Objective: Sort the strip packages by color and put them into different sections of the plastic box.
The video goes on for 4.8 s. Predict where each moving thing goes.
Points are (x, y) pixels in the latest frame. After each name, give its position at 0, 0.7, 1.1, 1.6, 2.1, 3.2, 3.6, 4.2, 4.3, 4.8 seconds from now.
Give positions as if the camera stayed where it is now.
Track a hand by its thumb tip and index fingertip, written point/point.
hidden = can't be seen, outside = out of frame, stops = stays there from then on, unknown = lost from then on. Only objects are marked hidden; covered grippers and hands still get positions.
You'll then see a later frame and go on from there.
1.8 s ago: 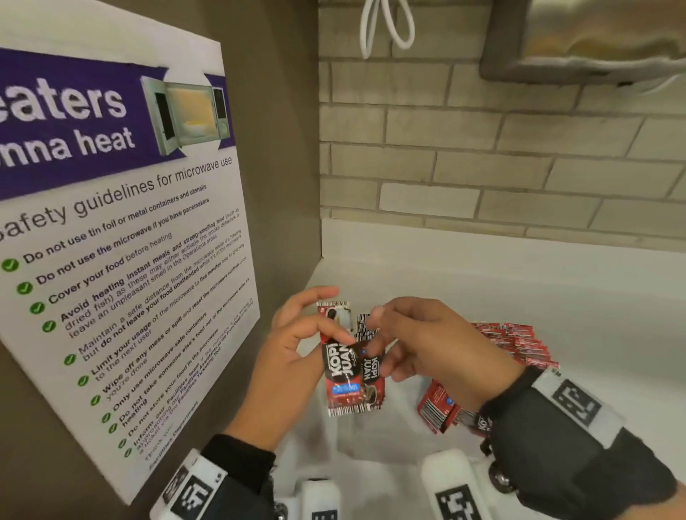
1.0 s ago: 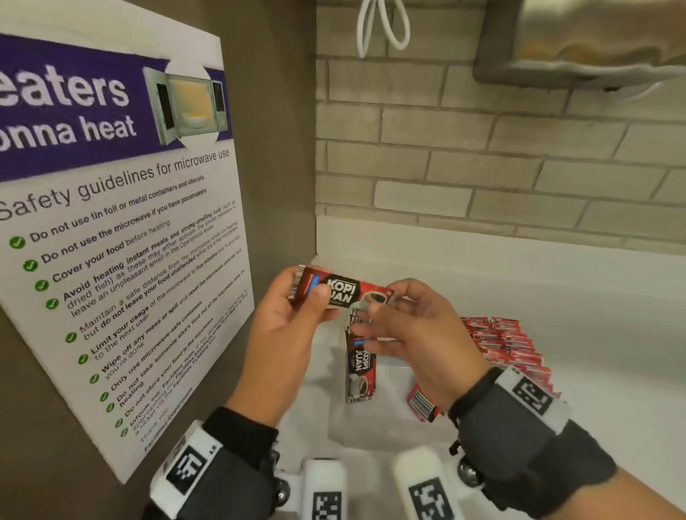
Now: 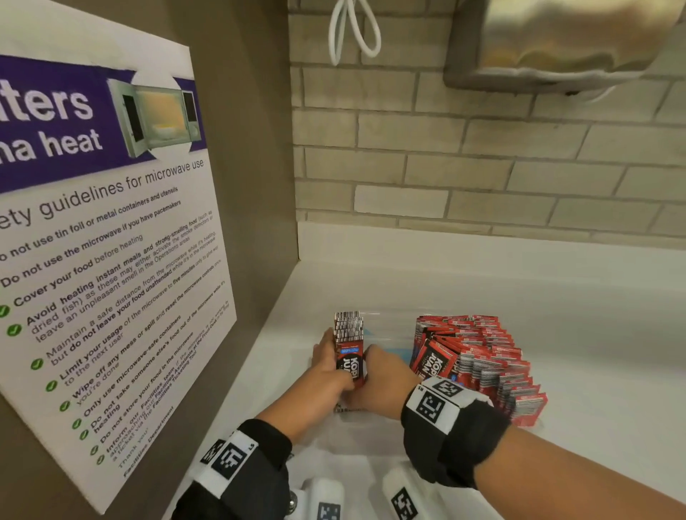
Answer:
bunch of red coffee sachets: (433, 359) (433, 359) (433, 359) (433, 359) (432, 373) (436, 378) (442, 373) (441, 371) (435, 373) (417, 315)
left hand: (351, 389)/(347, 323) (355, 390)/(338, 321) (343, 393)/(347, 327) (318, 350)/(314, 287) (418, 380)/(411, 347) (444, 393)/(444, 358) (461, 383)/(454, 347) (447, 366)/(449, 348) (443, 362)/(443, 346) (420, 298)/(417, 277)
right hand: (340, 392)/(352, 365) (340, 394)/(353, 360) (345, 392)/(354, 368) (363, 386)/(367, 354) (465, 339)/(453, 328) (449, 339)/(423, 340) (466, 332)/(451, 333) (462, 342)/(453, 339) (466, 339)/(458, 338) (417, 325)/(415, 296)

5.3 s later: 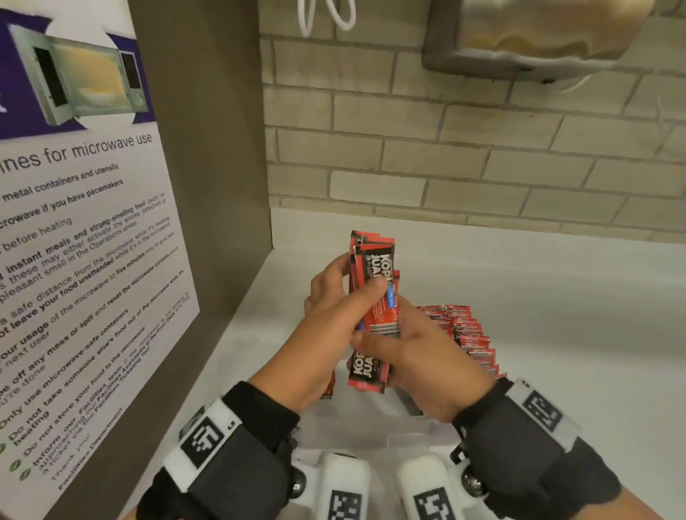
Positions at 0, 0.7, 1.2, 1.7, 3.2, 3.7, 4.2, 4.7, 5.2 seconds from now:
bunch of red coffee sachets: (373, 306) (385, 271) (286, 268) (296, 285) (241, 331) (256, 361) (256, 348) (278, 312) (278, 310)
red and black Kopi Juan sachet: hidden hidden hidden (336, 267) (333, 382) (315, 375) (307, 404) stops
red and black Kopi Juan sachet: hidden hidden hidden hidden hidden hidden hidden (301, 343) (306, 323)
left hand: (394, 280)/(372, 245) (371, 369)/(364, 270) (307, 253)/(319, 244) (317, 267)/(330, 254) (269, 309)/(265, 308) (289, 348)/(278, 348) (248, 309)/(280, 312) (299, 318)/(308, 291) (315, 330)/(317, 296)
right hand: (349, 335)/(343, 291) (348, 304)/(346, 293) (323, 292)/(342, 297) (345, 245)/(352, 253) (344, 386)/(351, 373) (329, 374)/(340, 362) (302, 338)/(328, 336) (306, 335)/(315, 332) (333, 313)/(306, 306)

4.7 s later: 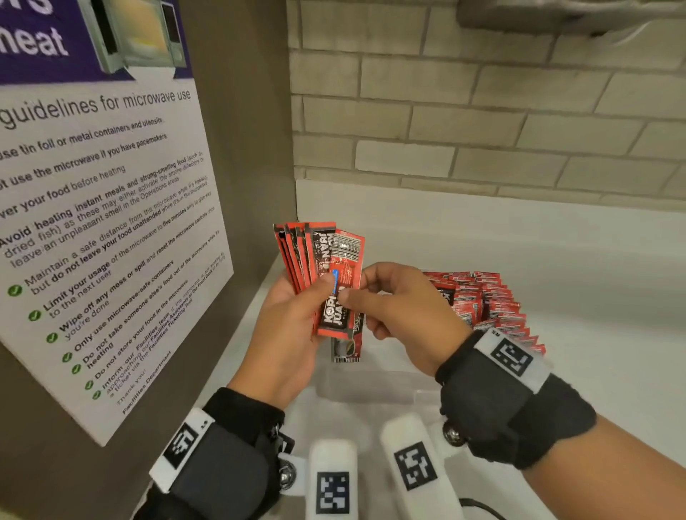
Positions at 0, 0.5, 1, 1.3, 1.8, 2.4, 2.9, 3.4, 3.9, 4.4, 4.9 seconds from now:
bunch of red coffee sachets: (311, 270) (311, 268) (290, 235) (304, 226) (283, 251) (297, 305) (307, 294) (312, 298) (297, 272) (314, 255) (310, 254)
red and black Kopi Juan sachet: (341, 285) (347, 265) (365, 271) (351, 291) (358, 333) (356, 335) (350, 318) (352, 320) (350, 332) stops
red and black Kopi Juan sachet: hidden hidden hidden hidden hidden hidden hidden hidden hidden (350, 249) (363, 221)
left hand: (331, 276)/(339, 251) (347, 287)/(348, 256) (325, 263)/(326, 236) (333, 258)/(323, 229) (306, 265)/(303, 249) (318, 327)/(315, 306) (331, 311)/(322, 296) (330, 319)/(328, 298) (321, 281)/(322, 264) (341, 261)/(346, 243) (368, 259)/(354, 244)
right hand: (337, 292)/(345, 290) (364, 271)/(338, 264) (394, 249)/(393, 233) (368, 297)/(371, 288) (369, 352)/(377, 343) (344, 365)/(358, 338) (337, 341)/(348, 328) (335, 349)/(347, 326) (359, 325)/(376, 288) (344, 277)/(354, 266) (398, 225)/(375, 209)

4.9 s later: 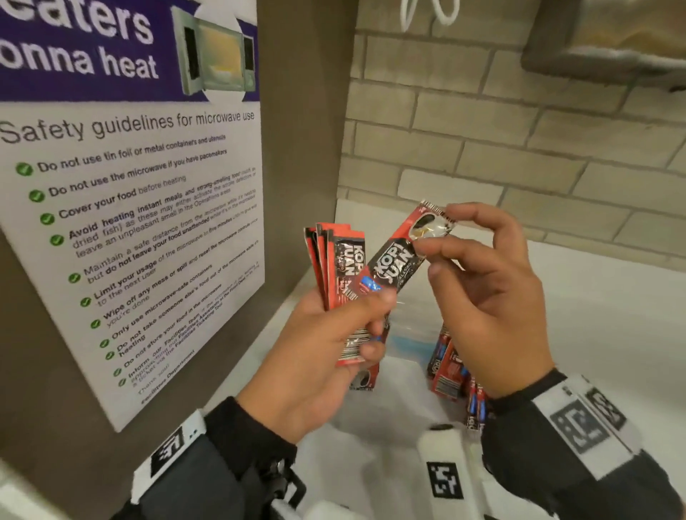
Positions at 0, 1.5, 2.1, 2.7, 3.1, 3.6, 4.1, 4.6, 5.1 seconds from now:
bunch of red coffee sachets: (341, 281) (314, 316) (344, 266) (263, 293) (272, 241) (298, 297) (316, 330) (324, 319) (331, 311)
red and black Kopi Juan sachet: (399, 257) (373, 362) (369, 368) (369, 368) (369, 368) (369, 368) hidden hidden hidden
red and black Kopi Juan sachet: hidden hidden (377, 285) (339, 253) (348, 287) (388, 366) (368, 366) (366, 358) (366, 365)
left hand: (399, 296)/(386, 277) (358, 338)/(340, 316) (371, 294)/(383, 275) (346, 302)/(336, 289) (320, 268)/(304, 260) (337, 318)/(321, 313) (351, 361)/(335, 344) (343, 347)/(351, 319) (346, 333)/(357, 309)
right hand: (433, 264)/(412, 246) (363, 390)/(386, 349) (369, 312)/(378, 298) (386, 268)/(359, 245) (387, 303)/(386, 272) (379, 373)/(396, 368) (358, 397)/(390, 353) (345, 392)/(355, 366) (348, 393)/(365, 364)

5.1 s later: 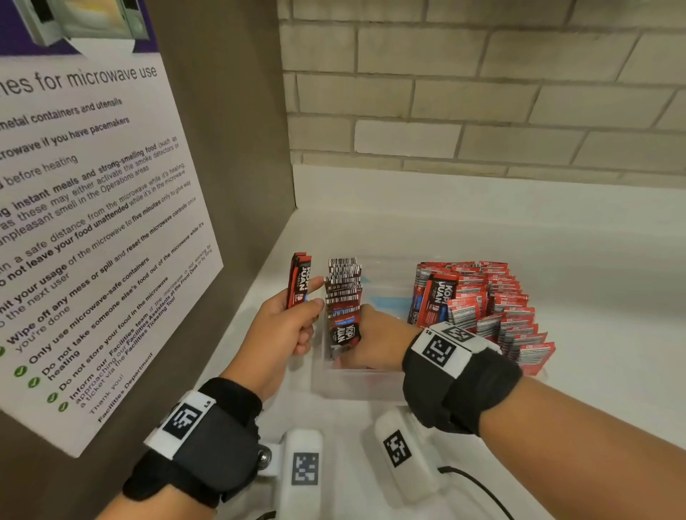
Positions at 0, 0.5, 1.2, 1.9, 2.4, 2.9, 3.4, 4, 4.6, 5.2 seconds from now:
bunch of red coffee sachets: (299, 282) (299, 278) (269, 285) (291, 267) (268, 246) (307, 205) (276, 304) (298, 259) hidden hidden
red and black Kopi Juan sachet: hidden hidden hidden (353, 244) (356, 244) (384, 277) (350, 334) stops
red and black Kopi Juan sachet: hidden hidden hidden hidden hidden hidden hidden (317, 286) (344, 216) (361, 307)
left hand: (319, 301)/(325, 275) (321, 286)/(331, 273) (294, 275)/(296, 270) (301, 244)/(332, 245) (355, 279)/(307, 254) (357, 241)/(335, 213) (307, 331)/(294, 320) (319, 298)/(341, 267) (321, 237)/(296, 251) (316, 264)/(281, 252)
right hand: (331, 360)/(346, 328) (332, 357)/(338, 341) (349, 335)/(372, 283) (348, 273)/(351, 259) (402, 253)/(384, 239) (385, 289)/(397, 282) (353, 356)/(370, 332) (335, 277)/(340, 261) (373, 253)/(342, 262) (361, 328)/(381, 321)

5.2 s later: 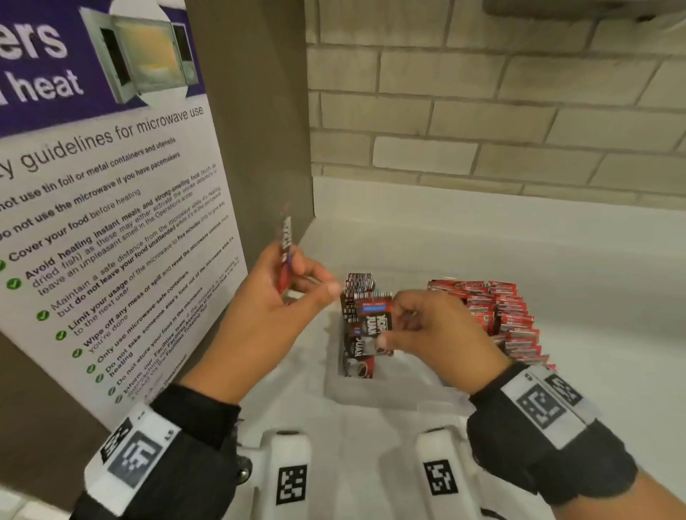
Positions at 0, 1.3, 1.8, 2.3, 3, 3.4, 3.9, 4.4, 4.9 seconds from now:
red and black Kopi Juan sachet: (374, 325) (364, 361) (364, 361) (364, 361) hidden hidden hidden hidden hidden
red and black Kopi Juan sachet: (285, 253) (337, 327) (385, 263) (366, 331) (359, 345) stops
left hand: (334, 283)/(305, 273) (362, 326)/(368, 317) (360, 305)/(354, 264) (356, 313)/(386, 298) (349, 374)/(332, 300) (342, 362)/(334, 291) (345, 360)/(345, 283) (355, 359)/(348, 282) (352, 362)/(339, 282)
right hand: (373, 341)/(392, 337) (353, 311)/(362, 297) (376, 281)/(396, 242) (373, 343)/(377, 332) (360, 371)/(379, 344) (359, 378)/(365, 328) (351, 364)/(353, 305) (336, 360)/(352, 306) (346, 366)/(356, 316)

